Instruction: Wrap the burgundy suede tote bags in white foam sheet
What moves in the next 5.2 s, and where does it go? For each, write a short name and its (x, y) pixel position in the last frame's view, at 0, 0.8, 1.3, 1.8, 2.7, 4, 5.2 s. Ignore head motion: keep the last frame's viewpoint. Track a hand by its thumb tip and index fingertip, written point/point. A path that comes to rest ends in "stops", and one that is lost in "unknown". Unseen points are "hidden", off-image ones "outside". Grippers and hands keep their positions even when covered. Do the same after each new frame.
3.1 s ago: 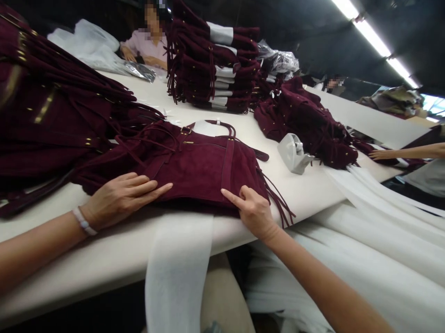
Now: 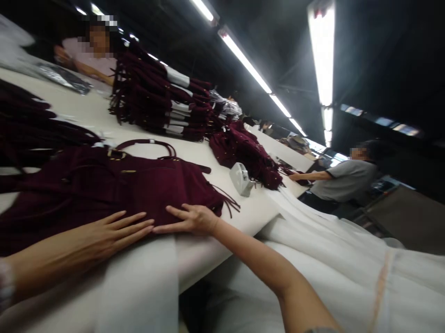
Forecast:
burgundy suede tote bag: (132, 192) (137, 215) stops
white foam sheet strip: (139, 282) (141, 297) (159, 196) (148, 214) (153, 194) (157, 188) (148, 214)
left hand: (121, 241)/(153, 234) (118, 248)/(149, 241) (112, 272)/(129, 262) (146, 226)/(150, 212) (150, 224)/(160, 206) (141, 199)/(136, 206) (136, 198)/(133, 202)
right hand: (180, 223)/(159, 232) (146, 329)/(132, 324) (158, 198)/(161, 204) (153, 204)/(158, 205) (145, 147)/(151, 149) unknown

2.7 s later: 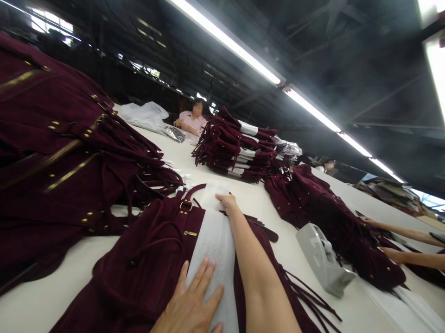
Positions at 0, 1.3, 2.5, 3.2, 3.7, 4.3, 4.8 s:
white foam sheet strip: (214, 254) (227, 261) (213, 308) (213, 313) (217, 317) (214, 321) (212, 301)
left hand: (210, 320)/(225, 287) (209, 276)/(202, 285) (205, 274)/(200, 277) (215, 279)/(202, 281) outside/(232, 293) outside/(228, 305) outside/(225, 296)

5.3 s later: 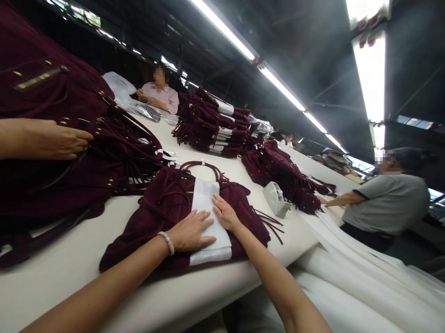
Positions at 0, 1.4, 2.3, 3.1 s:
left hand: (215, 240)/(215, 222) (215, 231)/(213, 214) (207, 230)/(216, 224) (213, 233)/(213, 228)
right hand: (215, 206)/(212, 198) (217, 211)/(220, 214) (213, 202)/(214, 205) (219, 205)/(218, 205)

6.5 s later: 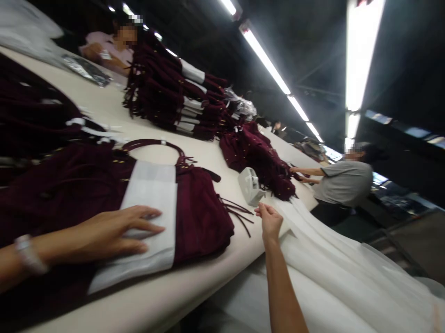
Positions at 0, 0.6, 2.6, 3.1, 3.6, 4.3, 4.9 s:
white foam sheet strip: (145, 222) (141, 217) hidden hidden hidden (142, 211) (144, 214)
piece of clear tape: (259, 205) (161, 229) (156, 251) stops
piece of clear tape: hidden hidden hidden (263, 190) (259, 203) (94, 261) (93, 270)
right hand: (258, 204)/(254, 208) (151, 240)/(152, 245) (258, 181)/(258, 188) (266, 187)/(265, 191) (258, 203)/(255, 207) (126, 246)/(130, 251) (121, 258)/(136, 258)

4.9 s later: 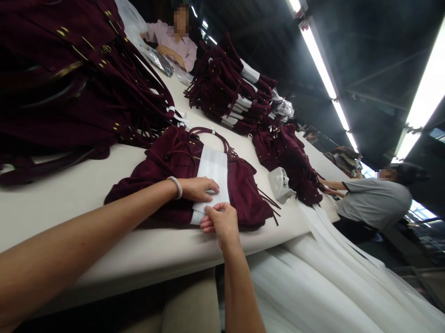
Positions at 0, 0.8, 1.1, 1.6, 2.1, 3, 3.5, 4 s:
burgundy suede tote bag: (198, 183) (198, 183) (198, 183) (198, 183) (198, 183) (203, 187) (258, 146) (248, 180)
white foam sheet strip: (211, 183) (212, 184) (212, 184) (216, 189) (216, 189) (212, 186) (256, 154) (251, 164)
piece of clear tape: (207, 204) hidden hidden (235, 219) (235, 219) hidden hidden hidden
left hand: (209, 200)/(218, 195) (204, 192)/(218, 190) (203, 188)/(216, 185) (206, 197)/(218, 192) (200, 235)/(233, 223) (226, 219)/(236, 206) (262, 159)/(276, 135) (246, 153)/(231, 144)
right hand: (206, 206)/(214, 208) (204, 207)/(204, 192) (203, 201)/(204, 186) (227, 252)/(219, 242) (282, 219)/(277, 213) (262, 207)/(257, 205) (399, 75)/(386, 79) (243, 109)/(233, 82)

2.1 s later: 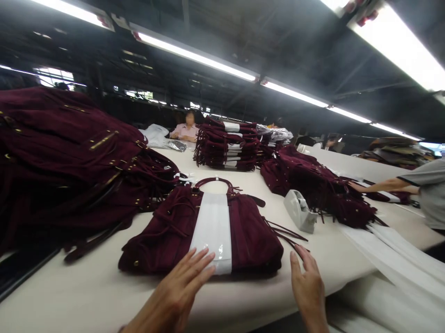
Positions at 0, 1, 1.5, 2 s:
burgundy suede tote bag: (207, 233) (209, 233) (218, 186) (234, 214)
white foam sheet strip: (212, 231) (208, 230) (214, 191) (222, 200)
left hand: (190, 285)/(217, 265) (227, 265)/(237, 246) (210, 195)/(214, 175) (201, 194)/(194, 191)
right hand: (293, 252)/(293, 245) (264, 241)/(263, 240) (247, 119)/(249, 120) (168, 174)/(171, 158)

